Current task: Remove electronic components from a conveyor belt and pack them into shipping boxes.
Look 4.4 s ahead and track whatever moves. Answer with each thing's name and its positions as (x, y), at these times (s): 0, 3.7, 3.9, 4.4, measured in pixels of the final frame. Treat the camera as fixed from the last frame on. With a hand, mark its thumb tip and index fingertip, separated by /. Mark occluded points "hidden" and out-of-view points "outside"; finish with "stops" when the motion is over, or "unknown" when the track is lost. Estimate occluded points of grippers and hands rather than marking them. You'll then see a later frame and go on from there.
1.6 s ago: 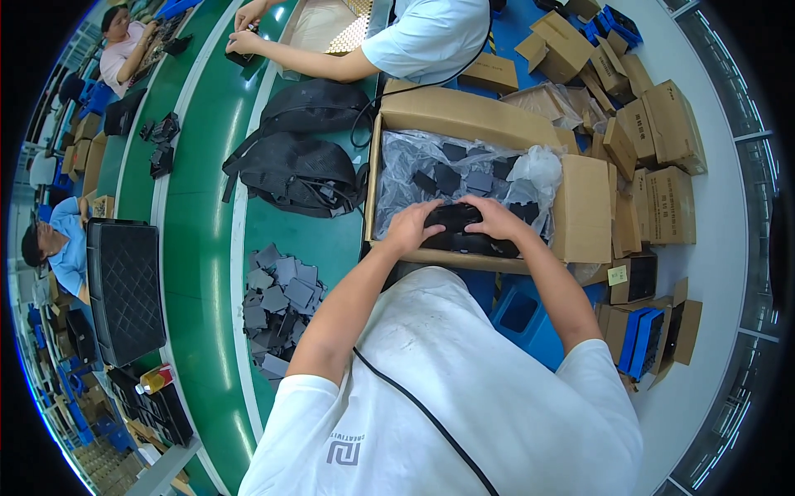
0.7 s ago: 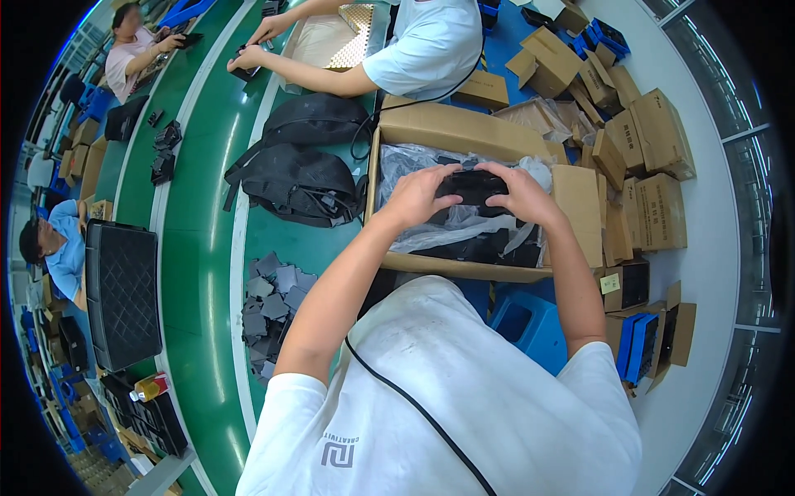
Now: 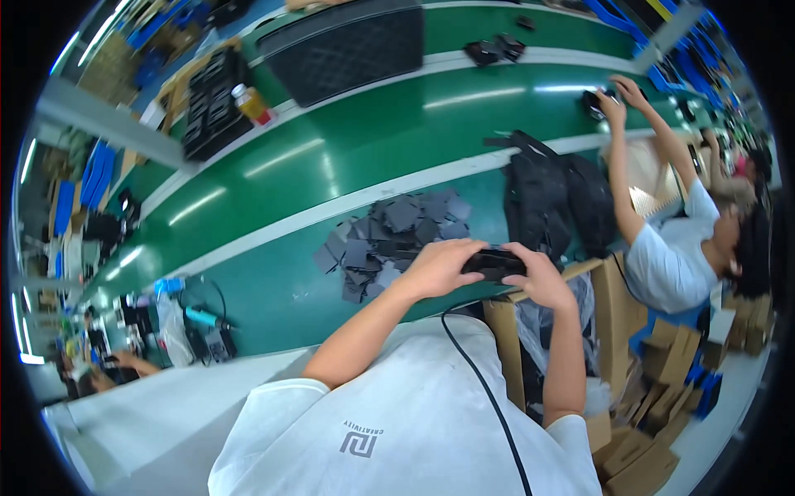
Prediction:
black battery-powered device: hidden hidden (536, 109) (516, 121)
left hand: (474, 278)/(483, 250) (302, 270)/(291, 261) (305, 269)/(293, 260) (299, 271)/(289, 267)
right hand: (512, 284)/(503, 249) (571, 82)/(559, 77) (542, 109)/(546, 108) (539, 116)/(540, 126)

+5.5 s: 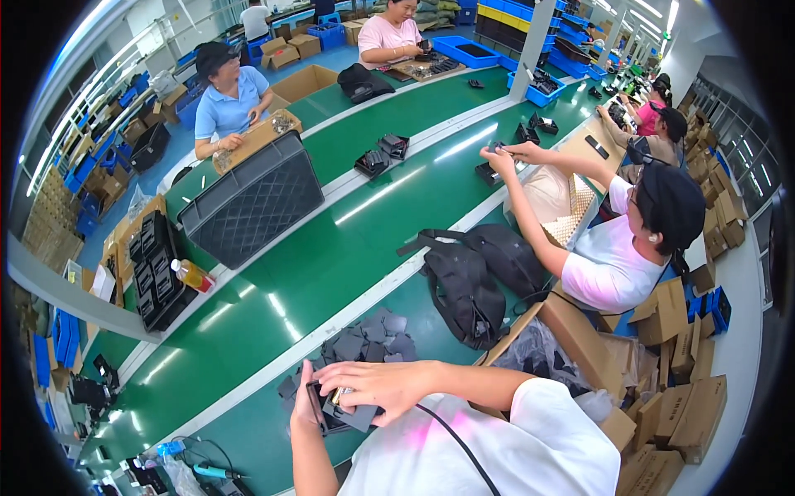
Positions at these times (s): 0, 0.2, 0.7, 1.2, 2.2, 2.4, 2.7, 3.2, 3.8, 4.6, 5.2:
black battery-powered device: (342, 407) (341, 386) (360, 386) (355, 399) (368, 404) (365, 404) (341, 402) (351, 400) (346, 409) (344, 408) (287, 357)
black battery-powered device: (489, 171) (489, 171) (489, 171) (489, 171) (489, 171) (489, 171) (489, 171) (489, 171) (489, 171) (489, 171) (396, 237)
black plastic battery cover: hidden hidden hidden hidden hidden hidden hidden (396, 350) (362, 404) (368, 403) hidden
left hand: (299, 364)/(326, 359) (310, 386)/(322, 378) (334, 389)/(335, 394) (339, 390)/(336, 394) (353, 398)/(343, 400) (348, 400)/(341, 402) (328, 409)/(320, 407) (346, 407)/(333, 401) (359, 415)/(343, 401) (358, 408)/(339, 405) (290, 367)/(278, 370)
right hand: (373, 407)/(354, 398) (381, 394)/(358, 382) (374, 398)/(359, 361) (378, 411)/(346, 377) (365, 391)/(365, 363) (375, 383)/(372, 360) (400, 375)/(393, 355) (402, 357)/(399, 348) (380, 414)/(367, 404) (367, 398)/(356, 366) (417, 237)/(420, 223)

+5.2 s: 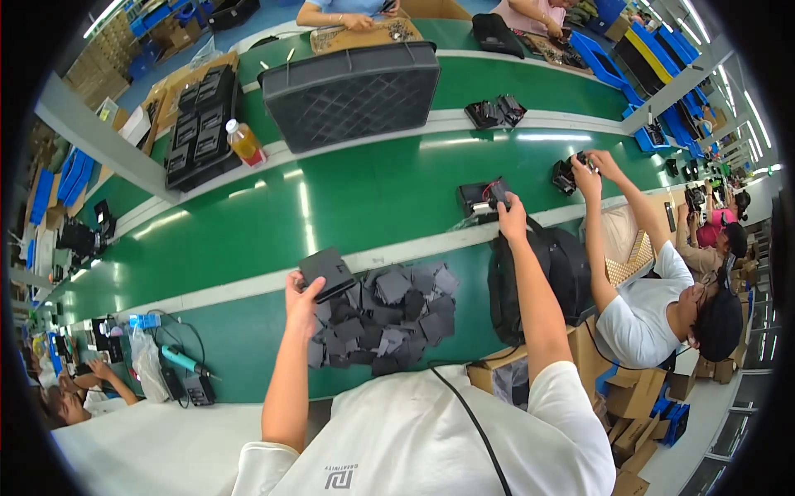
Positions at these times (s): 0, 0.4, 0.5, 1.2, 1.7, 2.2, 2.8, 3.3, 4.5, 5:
black battery-powered device: (327, 273) (290, 246) (286, 246) (245, 260) stops
black battery-powered device: (482, 198) (469, 203) (467, 204) (413, 199) (379, 366) (383, 371) (383, 390) (377, 376) (365, 371) (366, 340)
black plastic battery cover: hidden hidden hidden hidden hidden hidden hidden (393, 284) (379, 340) (380, 330)
left hand: (320, 282)/(305, 280) (284, 251)/(273, 251) (281, 251)/(269, 251) (330, 285)/(325, 269) (365, 313)/(380, 303) (368, 330)/(364, 319) (376, 342)/(369, 330) (357, 341)/(355, 334) (372, 349)/(352, 331) (368, 341)/(349, 323)
right hand: (497, 207)/(504, 195) (492, 204)/(504, 193) (489, 206)/(500, 198) (411, 223)/(419, 205) (409, 348)/(392, 336) (409, 353)/(411, 315) (395, 347)/(398, 316) (393, 291)/(400, 272) (387, 344)/(380, 332) (385, 321)/(384, 297)

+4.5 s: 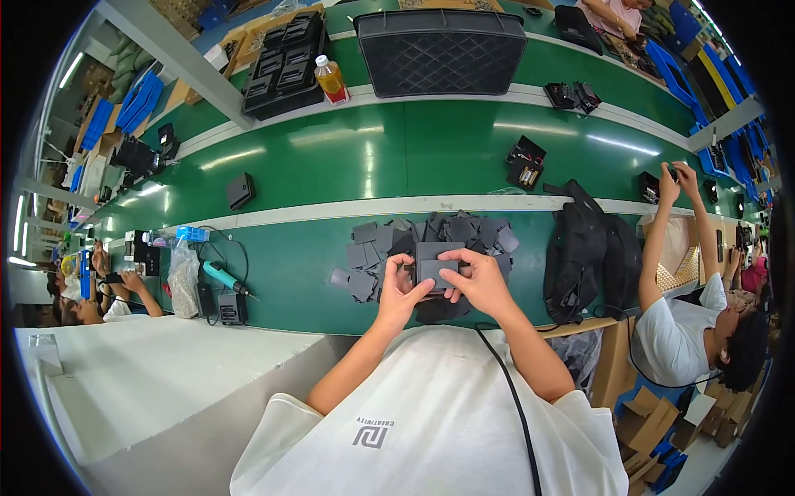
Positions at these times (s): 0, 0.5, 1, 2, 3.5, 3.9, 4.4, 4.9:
black battery-powered device: (439, 267) (441, 252) (396, 181) (228, 182) stops
black battery-powered device: (525, 162) (525, 162) (525, 162) (432, 191) (428, 267) stops
left hand: (428, 284)/(412, 262) (426, 274)/(411, 253) (388, 196)/(375, 191) (438, 232)/(418, 200) (402, 274)/(395, 258) (407, 271)/(398, 262) (398, 267)/(397, 261) (400, 267)/(403, 263)
right hand: (445, 278)/(441, 266) (447, 258)/(449, 237) (480, 184)/(481, 159) (447, 201)/(470, 179) (472, 260)/(482, 243) (492, 263)/(494, 258) (453, 337)/(445, 326) (468, 355)/(451, 345)

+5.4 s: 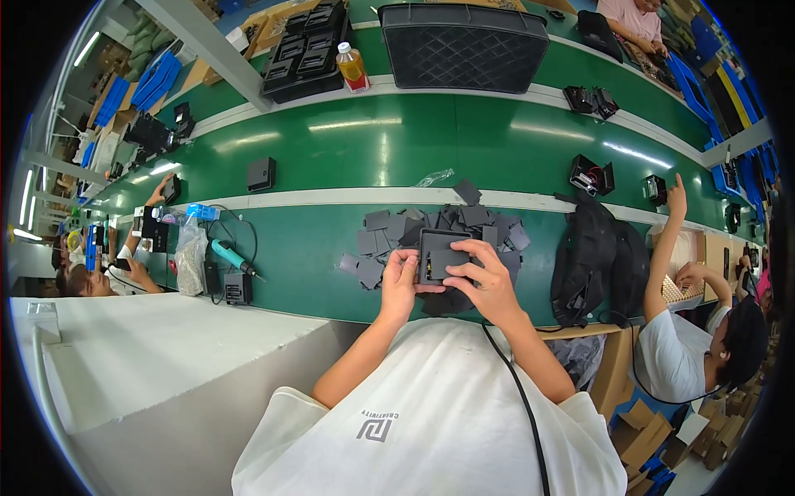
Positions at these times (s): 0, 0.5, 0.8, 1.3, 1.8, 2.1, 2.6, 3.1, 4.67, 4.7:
black battery-powered device: (443, 258) (446, 245) (469, 216) (453, 155) (422, 130) (303, 141) stops
black battery-powered device: (591, 176) (591, 176) (591, 176) (560, 162) (534, 151) (502, 152) (435, 246) (440, 267) (424, 226) (423, 228)
left hand: (411, 256)/(415, 257) (422, 262)/(418, 259) (429, 264)/(421, 254) (412, 207)/(400, 199) (398, 167)/(385, 160) (407, 181)/(403, 169) (408, 240)/(423, 236) (407, 256)/(409, 252) (401, 244)/(397, 240) (401, 244)/(397, 239)
right hand: (449, 281)/(451, 272) (449, 282)/(446, 265) (459, 265)/(471, 225) (565, 166)/(581, 156) (526, 165)/(536, 158) (495, 182)/(508, 168) (452, 290)/(454, 268) (443, 292)/(451, 253) (463, 190)/(464, 186) (461, 194)/(461, 189)

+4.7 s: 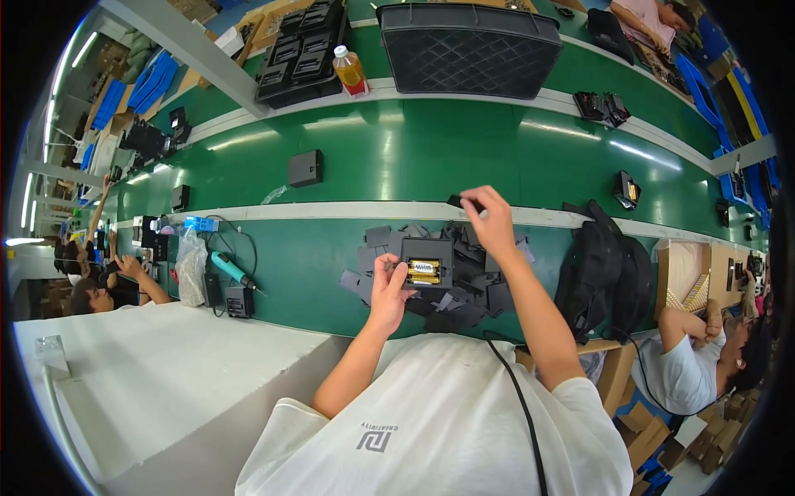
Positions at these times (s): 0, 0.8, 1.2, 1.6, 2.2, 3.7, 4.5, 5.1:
black battery-powered device: (426, 264) (450, 307) (451, 309) (460, 309) (452, 218) (371, 194) stops
black battery-powered device: (626, 190) (626, 190) (626, 190) (626, 190) (626, 190) (456, 277) (468, 332) (432, 312)
black plastic battery cover: (460, 202) (455, 285) (454, 287) hidden hidden hidden hidden hidden
left hand: (404, 265)/(400, 260) (433, 290)/(424, 270) (434, 288)/(421, 277) (433, 288)/(418, 285) (420, 228)/(409, 225) (448, 295)/(449, 261) (447, 315)/(445, 291) (406, 277)/(400, 266)
right hand: (467, 211)/(468, 206) (451, 308)/(447, 302) (461, 295)/(478, 252) (465, 277)/(465, 256) (533, 205)/(549, 177) (448, 298)/(474, 234) (461, 307)/(476, 267) (483, 244)/(478, 227)

